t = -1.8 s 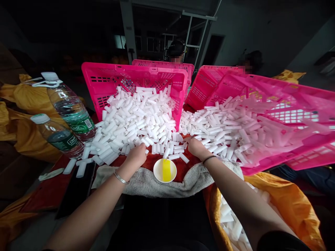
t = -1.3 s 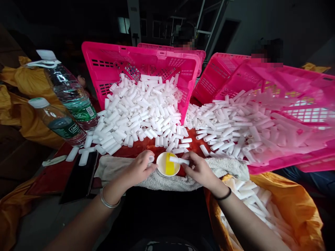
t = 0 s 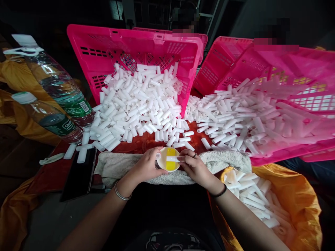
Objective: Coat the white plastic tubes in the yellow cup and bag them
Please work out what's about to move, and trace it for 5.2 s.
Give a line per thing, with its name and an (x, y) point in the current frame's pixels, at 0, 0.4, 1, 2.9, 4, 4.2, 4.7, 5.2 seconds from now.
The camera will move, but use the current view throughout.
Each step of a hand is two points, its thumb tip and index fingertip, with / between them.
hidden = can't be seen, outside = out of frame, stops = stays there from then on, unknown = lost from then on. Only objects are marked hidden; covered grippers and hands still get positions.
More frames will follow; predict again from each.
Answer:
white plastic tube: (175, 159) (176, 159) (184, 155) hidden hidden hidden hidden hidden
white plastic tube cap: (158, 156) (158, 156) (166, 154) hidden hidden hidden hidden hidden
white plastic tube: hidden hidden hidden hidden (217, 126) (191, 153) (175, 160) (176, 161)
white plastic tube cap: hidden hidden hidden hidden (134, 146) (137, 156) (152, 159) (160, 155)
left hand: (166, 173)/(164, 150) (166, 173)/(163, 151) (166, 156)/(166, 150) (129, 127)/(136, 124) (139, 146)/(138, 142) (140, 154)/(140, 150) (157, 165)/(155, 157) (168, 174)/(164, 149)
right hand: (180, 162)/(177, 161) (180, 160)/(177, 157) (187, 156)/(185, 152) unknown

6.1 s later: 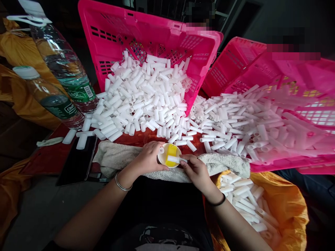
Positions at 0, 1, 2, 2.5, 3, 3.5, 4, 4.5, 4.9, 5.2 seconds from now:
white plastic tube: (177, 160) (189, 162) (193, 223) hidden hidden hidden hidden hidden hidden hidden
white plastic tube cap: (161, 150) (176, 163) (183, 221) outside hidden hidden hidden hidden hidden hidden
white plastic tube: hidden hidden hidden hidden hidden (200, 123) (177, 149) (176, 155) (174, 159) (176, 160)
white plastic tube cap: hidden hidden hidden hidden hidden (142, 145) (147, 158) (156, 153) (163, 150) (162, 151)
left hand: (167, 170)/(166, 146) (181, 167)/(177, 169) (196, 234)/(188, 237) outside/(195, 241) (118, 134)/(125, 134) (143, 148)/(147, 143) (152, 160)/(151, 156) unknown
right hand: (181, 162)/(179, 157) (188, 152)/(189, 162) (181, 214)/(190, 211) unknown

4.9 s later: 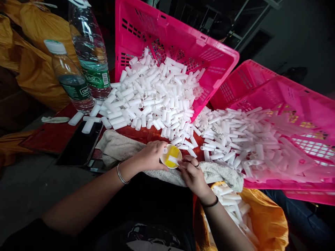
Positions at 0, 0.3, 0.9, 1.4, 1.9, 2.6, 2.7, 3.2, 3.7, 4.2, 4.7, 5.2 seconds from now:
white plastic tube: (176, 160) (177, 161) (177, 162) (182, 162) (196, 163) (201, 200) (219, 209) hidden hidden hidden hidden hidden
white plastic tube cap: (165, 150) (164, 150) (164, 150) (163, 150) (179, 158) (187, 198) (201, 204) hidden hidden hidden hidden hidden
thin stick: hidden hidden hidden hidden hidden hidden hidden hidden hidden hidden (193, 143) (188, 155)
left hand: (167, 171)/(169, 147) (168, 170)/(169, 147) (167, 170)/(168, 147) (167, 168)/(167, 147) (178, 159)/(181, 152) (191, 207)/(187, 199) (181, 198)/(183, 175) (163, 167)/(171, 138) (165, 169)/(170, 137) (163, 169)/(170, 137) (163, 168)/(170, 140) (163, 169)/(169, 136)
right hand: (181, 166)/(178, 161) (180, 165)/(178, 162) (181, 166)/(179, 162) (185, 167)/(185, 164) (194, 164)/(192, 160) (207, 185)/(206, 202) (234, 199)/(227, 211) (183, 150)/(181, 142) (182, 148)/(179, 149) (180, 146)/(177, 149) (193, 145)/(190, 149) (192, 159)/(189, 162)

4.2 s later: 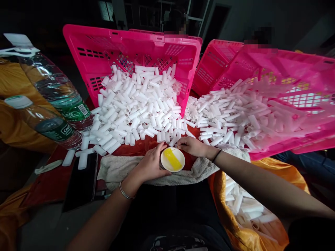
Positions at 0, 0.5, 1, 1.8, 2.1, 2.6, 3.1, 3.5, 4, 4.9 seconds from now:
thin stick: hidden (189, 138) (188, 153) hidden hidden hidden hidden hidden hidden hidden
white plastic tube: hidden hidden hidden (187, 121) (190, 124) (179, 151) (176, 151) (176, 152) (177, 153) (188, 152)
white plastic tube cap: hidden hidden hidden (144, 134) (150, 155) (151, 161) (165, 157) (163, 157) (164, 157) (168, 155)
left hand: (170, 174)/(166, 141) (169, 174)/(167, 144) (170, 174)/(164, 141) (146, 138)/(145, 135) (146, 157)/(151, 154) (149, 163)/(153, 159) (172, 176)/(167, 151) (171, 175)/(166, 151) (172, 175)/(167, 152) (168, 157)/(170, 151)
right hand: (179, 146)/(177, 149) (190, 141)/(189, 145) (193, 155)/(191, 159) (188, 122)/(187, 124) (195, 125)/(194, 124) (185, 154)/(178, 146) (180, 153)/(174, 146) (181, 154)/(177, 150) (180, 155)/(177, 152) (193, 155)/(192, 150)

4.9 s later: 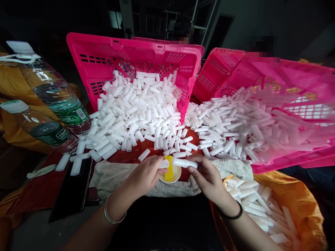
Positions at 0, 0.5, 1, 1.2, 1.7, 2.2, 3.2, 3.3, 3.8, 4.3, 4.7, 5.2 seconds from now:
grey-white towel: (170, 190) (170, 190) (170, 190) (170, 190) (170, 190) (170, 190) (170, 190) (170, 190) (170, 190) (170, 190) (170, 190) (159, 190)
white plastic tube: (185, 163) (191, 188) (262, 208) hidden hidden hidden hidden hidden hidden hidden hidden hidden
white plastic tube cap: (163, 165) (179, 187) (240, 201) hidden hidden hidden hidden hidden hidden hidden hidden hidden
white plastic tube: hidden hidden hidden hidden (206, 145) (174, 162) (173, 165) (175, 165) (181, 163) (187, 175) (201, 202) (236, 186)
white plastic tube cap: (144, 155) (144, 155) (141, 149) (141, 147) (142, 160) (159, 165) (158, 165) (158, 166) (159, 161) (176, 177) (191, 203) (217, 187)
left hand: (163, 167)/(166, 161) (182, 193)/(180, 190) (159, 167)/(158, 156) (139, 151)/(140, 148) (143, 164)/(145, 158) (167, 186)/(163, 161) (167, 183)/(163, 160) (167, 183)/(163, 160) (161, 165)/(162, 160) (179, 182)/(177, 174) (196, 207)/(197, 204) (220, 193)/(234, 187)
right hand: (190, 167)/(189, 162) (192, 178)/(196, 190) (245, 193)/(244, 192) (221, 155)/(219, 158) (207, 148)/(208, 146) (180, 165)/(175, 163) (178, 167)/(175, 165) (178, 168)/(175, 165) (186, 164)/(184, 161) (184, 168)/(186, 174) (198, 184)/(206, 203) (240, 193)/(229, 185)

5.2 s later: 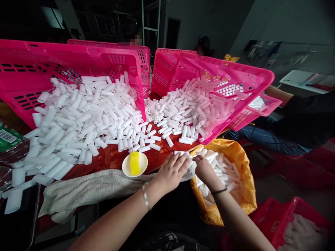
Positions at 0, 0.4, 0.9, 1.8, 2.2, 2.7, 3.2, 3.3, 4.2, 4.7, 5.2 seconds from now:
paper cup with yellow strip: (135, 164) (135, 164) (135, 164) (136, 165) (136, 164) (135, 161) (134, 161) (134, 160) (134, 161) (133, 157) (132, 157)
grey-white towel: (123, 186) (119, 184) (146, 181) (146, 181) (146, 181) (137, 186) (141, 182) (141, 181) (138, 178) (137, 179) (130, 178)
white plastic tube cap: (174, 165) (187, 156) hidden hidden hidden hidden hidden hidden hidden hidden hidden
left hand: (179, 169)/(188, 160) (182, 157)/(181, 156) (121, 120)/(111, 110) (140, 177)/(127, 153) (138, 174)/(123, 151) (138, 169)/(121, 149) (138, 169)/(120, 149) (138, 169)/(120, 149) (140, 176)/(124, 150) (138, 170)/(121, 148) (105, 156)/(103, 153)
right hand: (198, 164)/(192, 161) (196, 159)/(193, 158) (161, 136)/(163, 123) (169, 144)/(172, 131) (191, 178)/(179, 166) (189, 180)/(184, 176) unknown

